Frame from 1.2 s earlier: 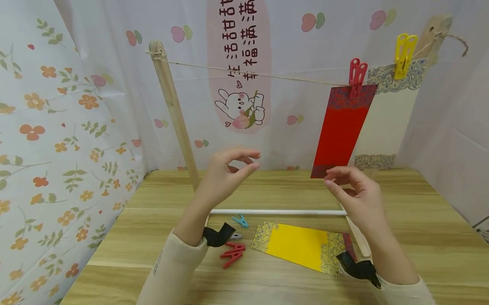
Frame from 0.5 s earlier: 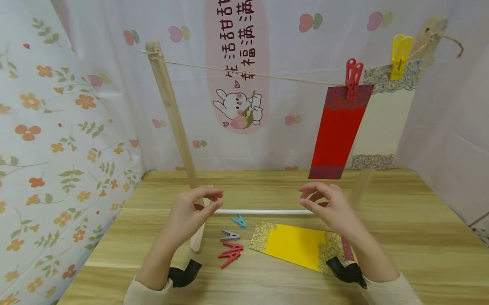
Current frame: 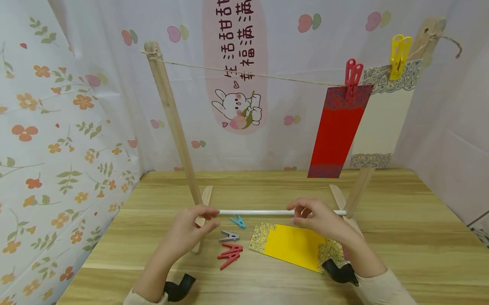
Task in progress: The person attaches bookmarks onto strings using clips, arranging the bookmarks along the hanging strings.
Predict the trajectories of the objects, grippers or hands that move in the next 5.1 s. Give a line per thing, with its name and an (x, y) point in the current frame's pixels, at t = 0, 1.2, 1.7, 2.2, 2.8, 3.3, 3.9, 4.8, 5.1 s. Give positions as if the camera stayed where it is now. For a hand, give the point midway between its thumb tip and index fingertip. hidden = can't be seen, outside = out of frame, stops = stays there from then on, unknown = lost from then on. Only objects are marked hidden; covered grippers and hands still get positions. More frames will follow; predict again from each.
yellow bookmark with patterned ends: (294, 246) (294, 246) (291, 245) (290, 246) (291, 248) (290, 239) (287, 233) (286, 221) (287, 216)
red plastic clip: (229, 258) (229, 258) (229, 258) (229, 257) (226, 254) (227, 244) (231, 239) (240, 226) (242, 217)
left hand: (222, 220) (225, 263) (224, 266) (222, 265) (220, 257) (225, 246) (229, 240) (241, 224) (242, 210)
right hand: (291, 217) (289, 245) (291, 251) (291, 249) (289, 241) (289, 228) (288, 223) (292, 213) (295, 208)

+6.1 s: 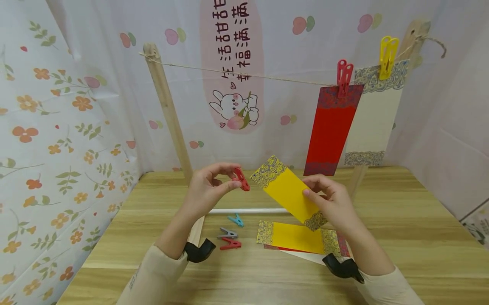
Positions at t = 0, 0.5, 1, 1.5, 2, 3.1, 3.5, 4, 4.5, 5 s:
yellow bookmark with patterned ends: (290, 192) (297, 184) (299, 170) (300, 156) (301, 141) (298, 135) (302, 131) (301, 131) (300, 134) (289, 135)
red plastic clip: (241, 179) (244, 154) (257, 124) (272, 105) (280, 86) (295, 72) (298, 74) (296, 80) (298, 81) (298, 85)
left hand: (243, 176) (245, 150) (259, 120) (276, 100) (282, 78) (298, 60) (302, 62) (302, 68) stops
right hand: (304, 187) (312, 179) (315, 167) (317, 154) (318, 140) (316, 134) (321, 132) (319, 132) (317, 136) (321, 142)

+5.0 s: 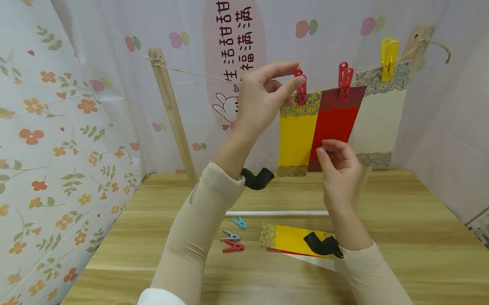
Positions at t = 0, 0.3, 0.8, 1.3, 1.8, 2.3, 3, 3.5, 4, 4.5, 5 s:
left hand: (305, 70) (302, 75) (290, 96) (265, 136) (241, 171) (230, 194) (227, 228) (228, 241) (227, 247) stops
right hand: (324, 144) (330, 153) (331, 161) (328, 172) (316, 184) (303, 195) (295, 212) (296, 227) (300, 234) (302, 239) (305, 243)

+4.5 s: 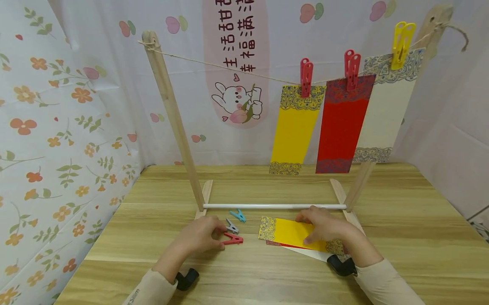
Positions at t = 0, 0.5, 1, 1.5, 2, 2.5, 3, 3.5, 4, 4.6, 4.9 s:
yellow bookmark with patterned ends: (300, 235) (299, 237) (299, 237) (299, 236) (300, 237) (300, 238) (298, 237) (296, 233) (290, 227) (284, 218) (281, 213)
red plastic clip: (233, 240) (233, 240) (233, 238) (229, 234) (227, 231) (224, 230) (223, 227) (225, 219) (225, 216) (224, 198) (222, 186)
left hand: (228, 241) (228, 242) (227, 242) (226, 236) (227, 232) (222, 233) (224, 227) (225, 220) (227, 214) (226, 197) (223, 182)
right hand: (302, 235) (305, 239) (306, 241) (304, 237) (302, 232) (301, 232) (299, 231) (297, 227) (294, 222) (292, 213) (290, 209)

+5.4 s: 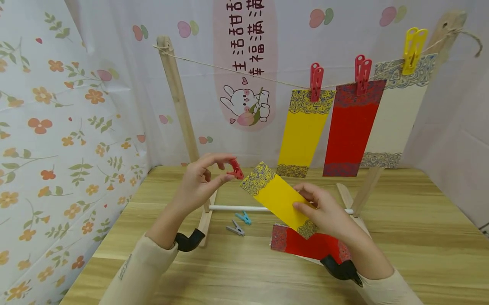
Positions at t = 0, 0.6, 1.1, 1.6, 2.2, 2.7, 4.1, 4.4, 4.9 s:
yellow bookmark with patterned ends: (281, 201) (279, 183) (279, 165) (277, 147) (269, 143) (273, 135) stops
red plastic clip: (236, 169) (234, 136) (244, 114) (242, 84) (257, 73) (265, 70) (264, 75) (266, 77) (266, 80)
left hand: (236, 169) (235, 136) (245, 110) (242, 79) (259, 67) (269, 64) (267, 62) (269, 64) (272, 68)
right hand: (293, 201) (291, 186) (292, 168) (289, 151) (281, 147) (282, 140) stops

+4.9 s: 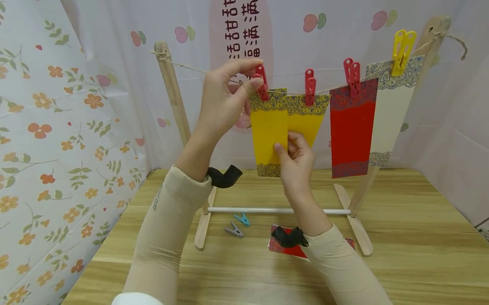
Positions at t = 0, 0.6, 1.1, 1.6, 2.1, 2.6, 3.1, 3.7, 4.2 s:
yellow bookmark with patterned ends: (270, 135) (270, 136) (257, 139) stops
left hand: (266, 71) (264, 71) (256, 73) (235, 113) (225, 154) (228, 187) (229, 206) (230, 219) (231, 227)
right hand: (280, 138) (287, 152) (300, 162) (311, 178) (302, 198) (299, 219) (300, 233) (304, 241) (307, 247)

